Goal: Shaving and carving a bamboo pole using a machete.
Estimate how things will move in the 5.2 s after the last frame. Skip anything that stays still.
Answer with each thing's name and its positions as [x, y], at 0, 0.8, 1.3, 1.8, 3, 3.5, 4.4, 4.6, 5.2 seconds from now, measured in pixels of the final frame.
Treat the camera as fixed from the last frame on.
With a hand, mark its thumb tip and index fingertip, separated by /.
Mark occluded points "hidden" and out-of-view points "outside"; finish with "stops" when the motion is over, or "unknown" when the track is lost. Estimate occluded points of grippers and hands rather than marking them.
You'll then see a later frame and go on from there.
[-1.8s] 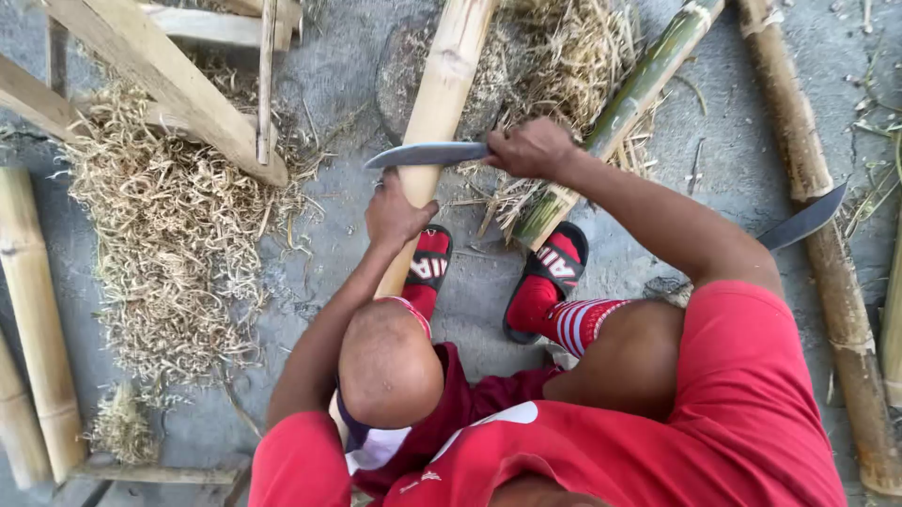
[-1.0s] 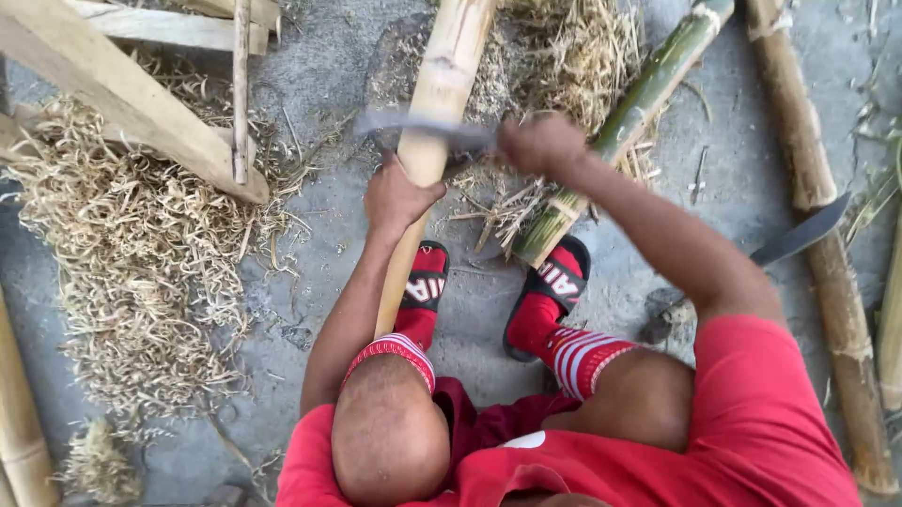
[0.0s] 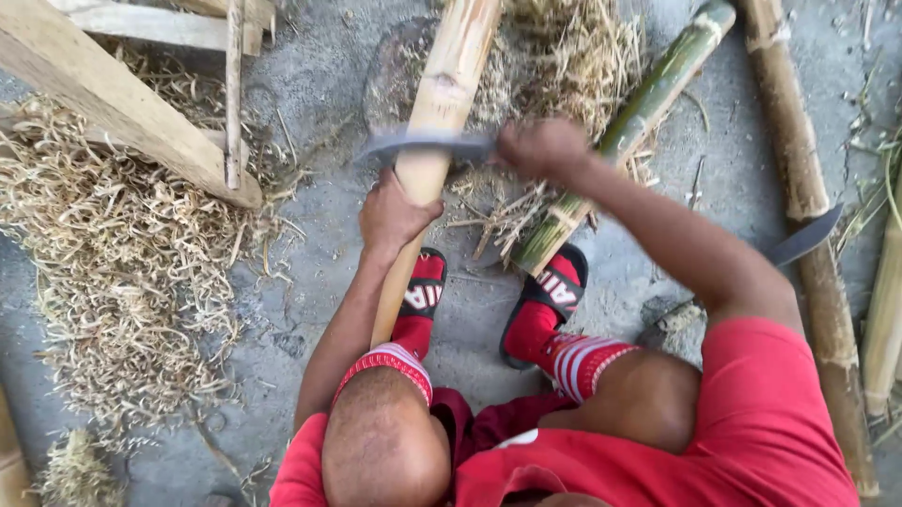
short silver-bladed machete: [445, 144] [442, 139] [471, 114] [479, 87] [465, 110] [456, 154] [473, 103] [481, 93] [519, 34]
left hand: [439, 204]/[395, 173] [439, 215]/[403, 192] [440, 216]/[403, 190] [440, 216]/[403, 192] [437, 214]/[404, 188] stops
right hand: [507, 134]/[531, 161] [494, 144]/[521, 158] [516, 124]/[540, 139] [523, 143]/[550, 155] [508, 142]/[539, 153] [500, 175]/[532, 174] [515, 138]/[542, 152] [518, 145]/[538, 158] [550, 86]/[561, 96]

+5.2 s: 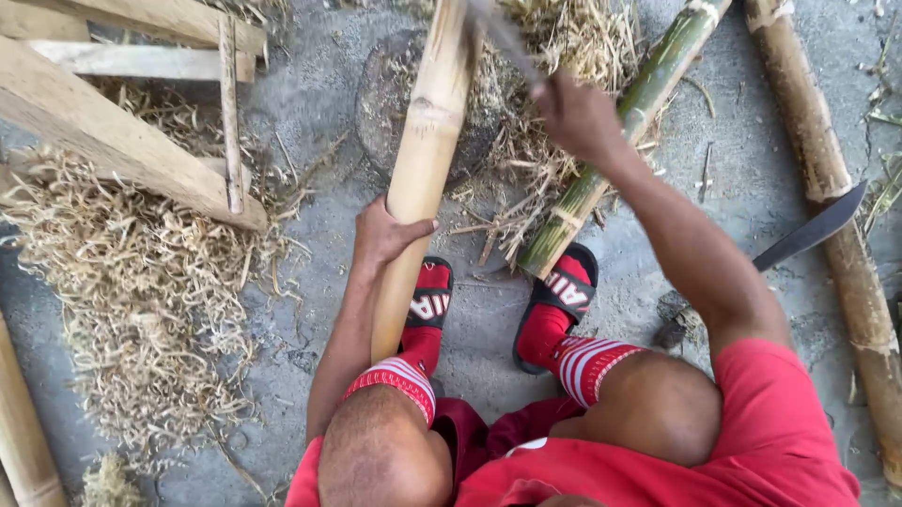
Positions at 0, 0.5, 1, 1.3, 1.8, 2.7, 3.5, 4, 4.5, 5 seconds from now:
pale shaved bamboo pole: [419, 175] [414, 183] [412, 179] [414, 179] [411, 187] [405, 188] [406, 185] [402, 199] [406, 186] [405, 189]
short silver-bladed machete: [505, 39] [440, 161] [454, 122] [455, 116] [495, 88] [436, 156] [452, 122] [431, 182] [459, 100] [441, 157]
left hand: [435, 223]/[408, 201] [429, 224]/[408, 200] [428, 222]/[410, 198] [428, 221]/[408, 199] [428, 225]/[407, 203] [419, 222]/[409, 197] stops
right hand: [541, 88]/[554, 97] [491, 172]/[516, 173] [496, 162]/[521, 167] [499, 161]/[521, 165] [526, 119]/[541, 103] [486, 186]/[511, 186] [498, 161]/[522, 168] [482, 189]/[509, 188] [500, 148]/[521, 156] [489, 184]/[515, 179]

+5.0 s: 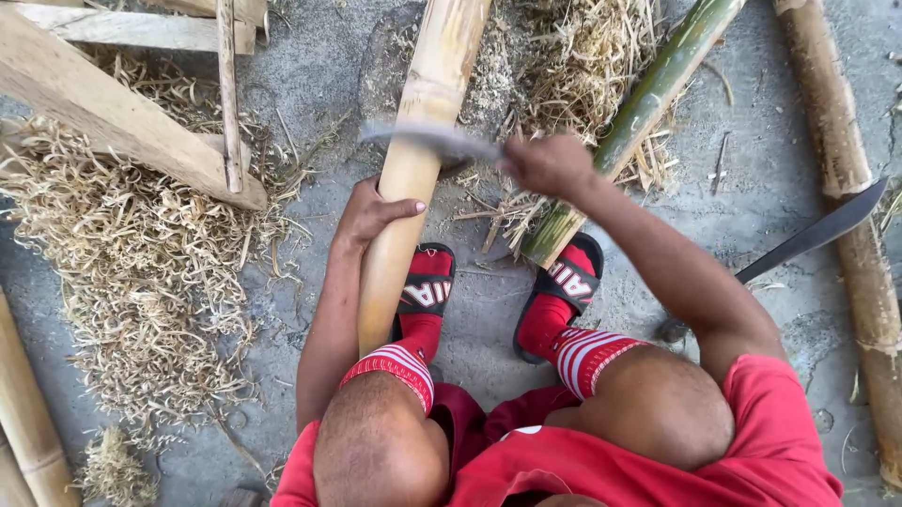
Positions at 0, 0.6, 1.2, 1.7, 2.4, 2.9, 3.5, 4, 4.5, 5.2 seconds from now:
short silver-bladed machete: [448, 139] [446, 162] [441, 154] [496, 46] [445, 157] [442, 181] [441, 165] [467, 89] [447, 144] [438, 162]
left hand: [421, 206]/[412, 183] [419, 206]/[412, 179] [417, 208]/[414, 180] [416, 214]/[414, 191] [442, 224]/[380, 165] [427, 230]/[385, 178] stops
right hand: [497, 169]/[524, 165] [501, 159]/[525, 163] [499, 158]/[524, 161] [526, 97]/[547, 111] [492, 185]/[519, 180] [490, 180]/[514, 179] [493, 166]/[522, 170] [512, 119]/[536, 130] [501, 169]/[535, 168] [490, 176]/[518, 166]

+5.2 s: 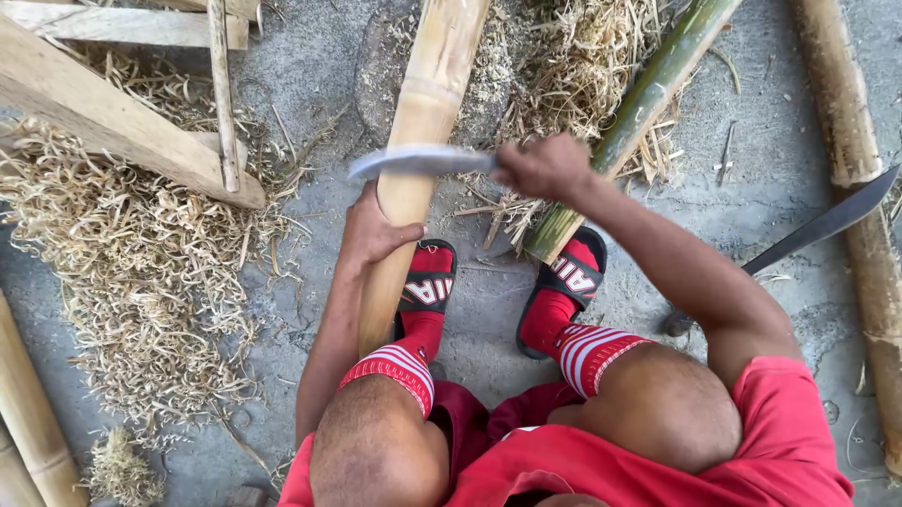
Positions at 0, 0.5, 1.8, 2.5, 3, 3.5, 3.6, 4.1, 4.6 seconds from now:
short silver-bladed machete: [437, 159] [469, 65] [454, 89] [478, 67] [428, 147] [465, 76] [445, 104] [441, 133] [450, 96]
right hand: [490, 173]/[518, 162] [512, 107]/[538, 119] [506, 125]/[528, 132] [516, 113]/[540, 125] [488, 144]/[521, 156] [508, 108]/[537, 120] [503, 134]/[528, 145] [491, 177]/[525, 173] [501, 132]/[525, 144]

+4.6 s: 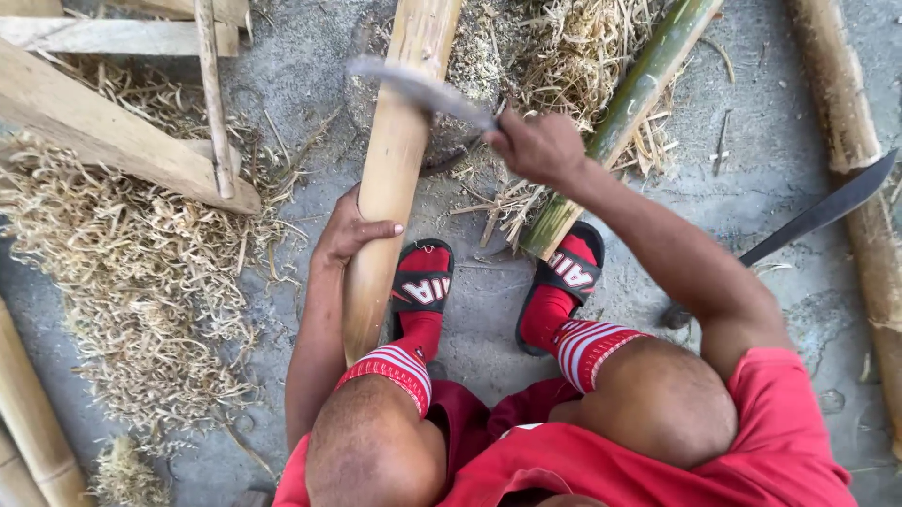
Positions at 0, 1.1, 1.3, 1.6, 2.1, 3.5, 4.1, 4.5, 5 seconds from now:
short silver-bladed machete: [440, 96] [417, 164] [458, 49] [461, 45] [423, 137] [441, 94] [427, 152] [433, 120] [430, 114]
left hand: [399, 229]/[389, 184] [392, 230]/[390, 185] [392, 231]/[390, 189] [391, 230]/[389, 188] [404, 230]/[360, 186] [407, 239]/[368, 193] stops
right hand: [492, 130]/[516, 141] [475, 155]/[505, 153] [501, 115]/[527, 121] [505, 104]/[529, 114] [483, 149]/[511, 149] [493, 127]/[522, 135] [485, 142]/[515, 141] [484, 155]/[514, 150] [480, 149]/[509, 151]

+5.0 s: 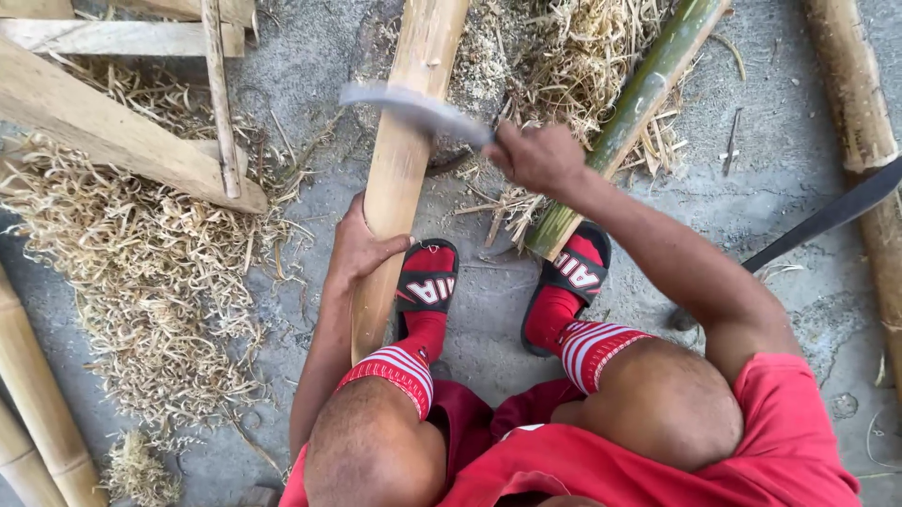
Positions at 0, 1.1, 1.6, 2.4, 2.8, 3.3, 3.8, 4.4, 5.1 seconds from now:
short silver-bladed machete: [434, 114] [421, 166] [500, 28] [435, 125] [431, 159] [430, 149] [429, 66] [440, 56] [458, 42]
left hand: [409, 240]/[375, 189] [403, 240]/[381, 195] [406, 241]/[381, 196] [409, 241]/[396, 196] [407, 241]/[393, 196] [404, 203]/[366, 150] [426, 218]/[371, 177] [419, 213]/[371, 178] [418, 213]/[374, 179]
right hand: [485, 149]/[513, 151] [475, 171]/[507, 168] [518, 73]/[533, 89] [483, 161]/[514, 162] [488, 158]/[516, 156] [474, 180]/[487, 150] [476, 109]/[488, 126] [484, 78]/[502, 101] [488, 85]/[505, 104]

